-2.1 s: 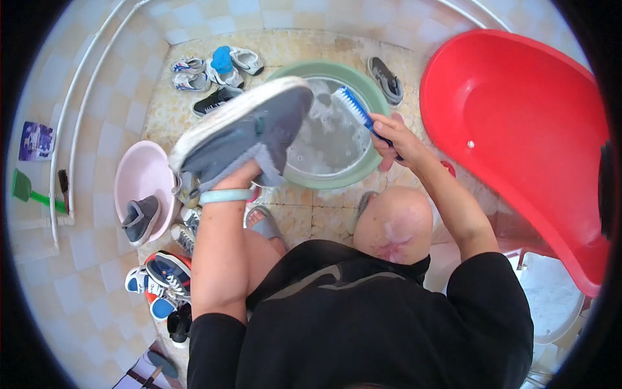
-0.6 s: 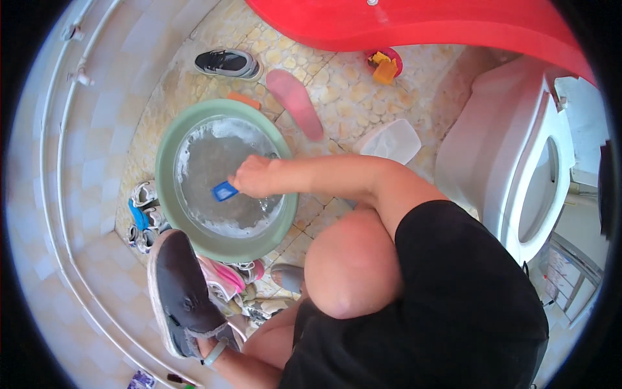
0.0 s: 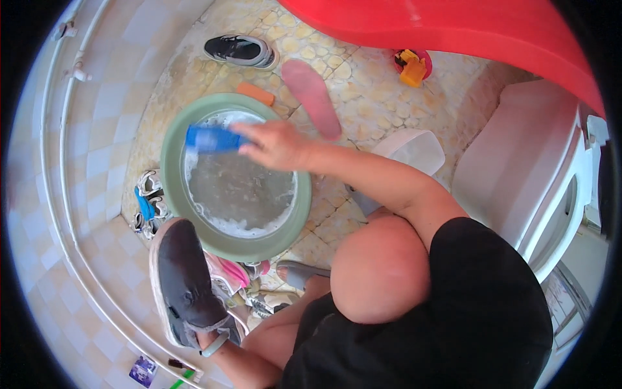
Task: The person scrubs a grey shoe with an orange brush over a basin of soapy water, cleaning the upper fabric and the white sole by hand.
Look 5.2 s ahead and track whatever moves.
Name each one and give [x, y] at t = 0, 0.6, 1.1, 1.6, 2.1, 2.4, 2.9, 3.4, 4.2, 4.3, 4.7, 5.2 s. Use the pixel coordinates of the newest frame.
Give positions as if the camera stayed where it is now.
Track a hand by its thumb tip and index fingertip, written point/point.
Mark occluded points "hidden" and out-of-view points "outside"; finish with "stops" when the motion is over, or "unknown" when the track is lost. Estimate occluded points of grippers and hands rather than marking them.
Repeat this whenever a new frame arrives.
grey slip-on shoe with white sole: [187, 284] [197, 287] [197, 297] [194, 294] [202, 301] [188, 299] [179, 301] [188, 320] [189, 306] [206, 308] hidden hidden
blue scrub brush: [220, 139] [321, 167] hidden hidden hidden hidden hidden hidden hidden hidden hidden hidden
orange scrub brush: [256, 93] [256, 93] [254, 90] [253, 85] [164, 321] [125, 294] [113, 297] [159, 352] [140, 345] [173, 351] [184, 347] [195, 354]
left hand: [197, 281]/[182, 269] [208, 294]/[191, 283] [211, 300]/[194, 288] [210, 297]/[191, 280] [206, 276]/[183, 261] [200, 290]/[169, 277] [188, 290]/[154, 284] [188, 309]/[157, 297] [202, 302]/[157, 292] [206, 299]/[161, 289] unknown
right hand: [244, 152]/[233, 127] [306, 140]/[308, 134] [251, 101]/[250, 88] [258, 75]/[252, 77] [181, 303]/[158, 303] [143, 282]/[121, 271] [124, 287]/[108, 270] [175, 335]/[156, 336] [143, 327]/[134, 327] [177, 331]/[166, 334] [191, 329]/[178, 327] [198, 335]/[189, 336]

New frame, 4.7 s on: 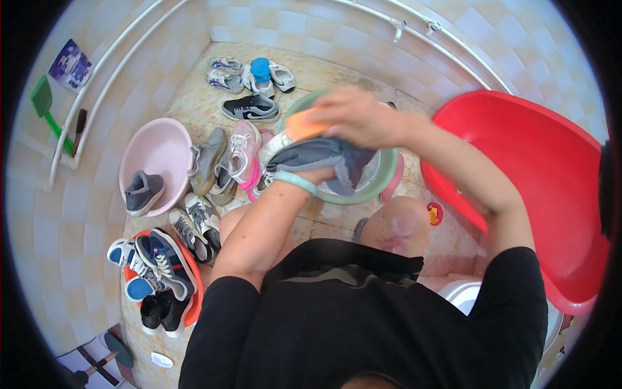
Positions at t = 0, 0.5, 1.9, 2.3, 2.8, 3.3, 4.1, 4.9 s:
grey slip-on shoe with white sole: hidden hidden hidden [339, 150] [323, 133] [312, 109] stops
orange scrub brush: [308, 124] [292, 139] [386, 121] [392, 111] [378, 83] [375, 35] [341, 32] [341, 43]
right hand: [330, 135]/[309, 119] [313, 142]/[289, 130] [393, 132]/[381, 110] [393, 124]/[382, 102] [385, 93]/[379, 77] [383, 30]/[367, 25] [354, 42]/[345, 30] [346, 69]/[352, 40]

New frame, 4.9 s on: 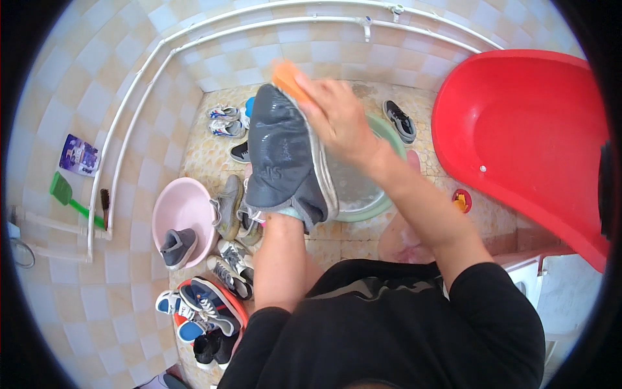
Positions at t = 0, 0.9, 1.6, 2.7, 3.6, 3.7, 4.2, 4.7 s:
grey slip-on shoe with white sole: [288, 156] [263, 159] [274, 162] [273, 155] [278, 159] [268, 158] [290, 155] [298, 166]
orange scrub brush: [292, 84] [287, 152] [287, 118] [278, 106] [262, 95] [274, 122] [279, 75] [305, 86]
left hand: [305, 119]/[302, 103] [273, 130]/[269, 119] [275, 136]/[271, 125] [285, 129]/[281, 118] [287, 129]/[280, 116] [280, 134]/[274, 121] [310, 122]/[306, 103] [307, 155]/[306, 140]
right hand: [305, 106]/[300, 78] [300, 173]/[287, 151] [293, 136]/[287, 115] [293, 136]/[285, 107] [281, 121]/[272, 94] [289, 142]/[280, 116] [290, 84]/[278, 65] [324, 96]/[308, 81]

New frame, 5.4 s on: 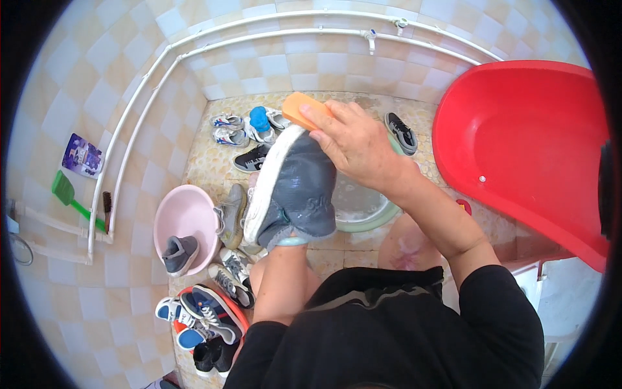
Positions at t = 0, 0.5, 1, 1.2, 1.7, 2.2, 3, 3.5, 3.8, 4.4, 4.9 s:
grey slip-on shoe with white sole: [292, 185] [281, 188] [284, 183] [289, 181] [286, 182] [299, 177] [283, 168] [272, 168] [277, 178] [297, 173] [292, 174]
orange scrub brush: [306, 113] [283, 126] [294, 104] [294, 97] [287, 126] [307, 91] [279, 84] [311, 126] [270, 98] [307, 95] [291, 91]
left hand: [302, 160]/[299, 147] [316, 156]/[319, 140] [315, 151]/[318, 134] [312, 151]/[313, 135] [319, 151]/[321, 135] [327, 150]/[331, 135] [301, 151]/[306, 134] [297, 138]/[301, 123] [302, 143]/[304, 124] [335, 143]/[343, 125] [325, 141]/[327, 124]
right hand: [319, 134]/[307, 107] [294, 143]/[282, 118] [304, 127]/[294, 101] [297, 124]/[286, 101] [303, 133]/[291, 112] [308, 116]/[295, 98] [297, 82]/[283, 73] [319, 144]/[311, 114] [295, 114]/[283, 99] [330, 107]/[322, 84] [310, 106]/[298, 83]

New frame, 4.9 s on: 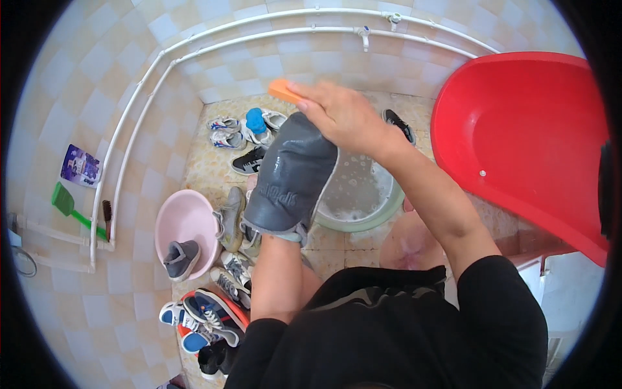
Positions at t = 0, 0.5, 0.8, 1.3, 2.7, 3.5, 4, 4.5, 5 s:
grey slip-on shoe with white sole: [292, 177] [286, 173] [305, 179] [284, 173] [290, 176] [310, 189] [304, 186] [296, 198] [271, 173]
orange scrub brush: [289, 92] [324, 125] [297, 112] [372, 122] [327, 138] [289, 135] [351, 113] [297, 130] [356, 101]
left hand: [324, 143]/[326, 125] [319, 139]/[324, 133] [329, 161]/[334, 156] [305, 138]/[304, 134] [327, 138]/[330, 127] [342, 170]/[346, 155] [332, 168]/[338, 146] [328, 170]/[335, 150] [291, 156]/[295, 138]
right hand: [308, 107]/[296, 85] [343, 144]/[328, 117] [312, 110]/[301, 107] [380, 150]/[378, 113] [341, 153]/[328, 124] [297, 125]/[291, 121] [368, 120]/[354, 103] [309, 144]/[293, 125] [365, 107]/[357, 96]

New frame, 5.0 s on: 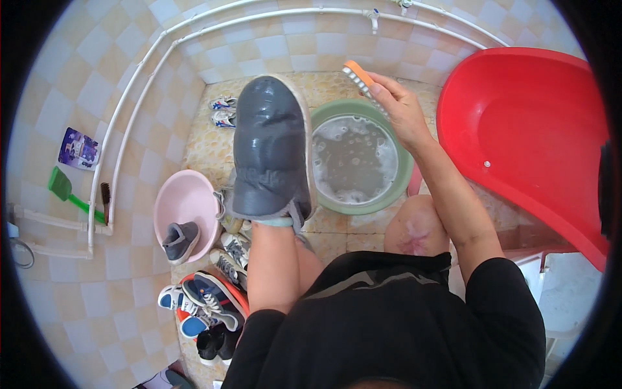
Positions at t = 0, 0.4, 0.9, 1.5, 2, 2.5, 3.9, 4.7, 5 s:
grey slip-on shoe with white sole: [273, 151] [288, 151] [280, 152] [289, 145] [301, 139] [299, 145] [298, 141] [262, 134] [281, 134]
orange scrub brush: [362, 80] [287, 73] [293, 97] hidden hidden [324, 119] [305, 89] [325, 143] [299, 101]
left hand: [294, 134]/[299, 115] [307, 108]/[305, 93] [293, 123]/[283, 104] [301, 128]/[288, 107] [298, 113]/[290, 97] [286, 114]/[286, 100] [286, 112]/[303, 103] [280, 117]/[283, 108] [289, 114]/[304, 98]
right hand: [371, 86]/[363, 75] [297, 90]/[291, 65] [304, 116]/[302, 89] [325, 128]/[305, 130] [334, 128]/[313, 138] [331, 125]/[322, 119] [321, 102]/[308, 82] [338, 167]/[326, 138] [312, 119]/[302, 91]

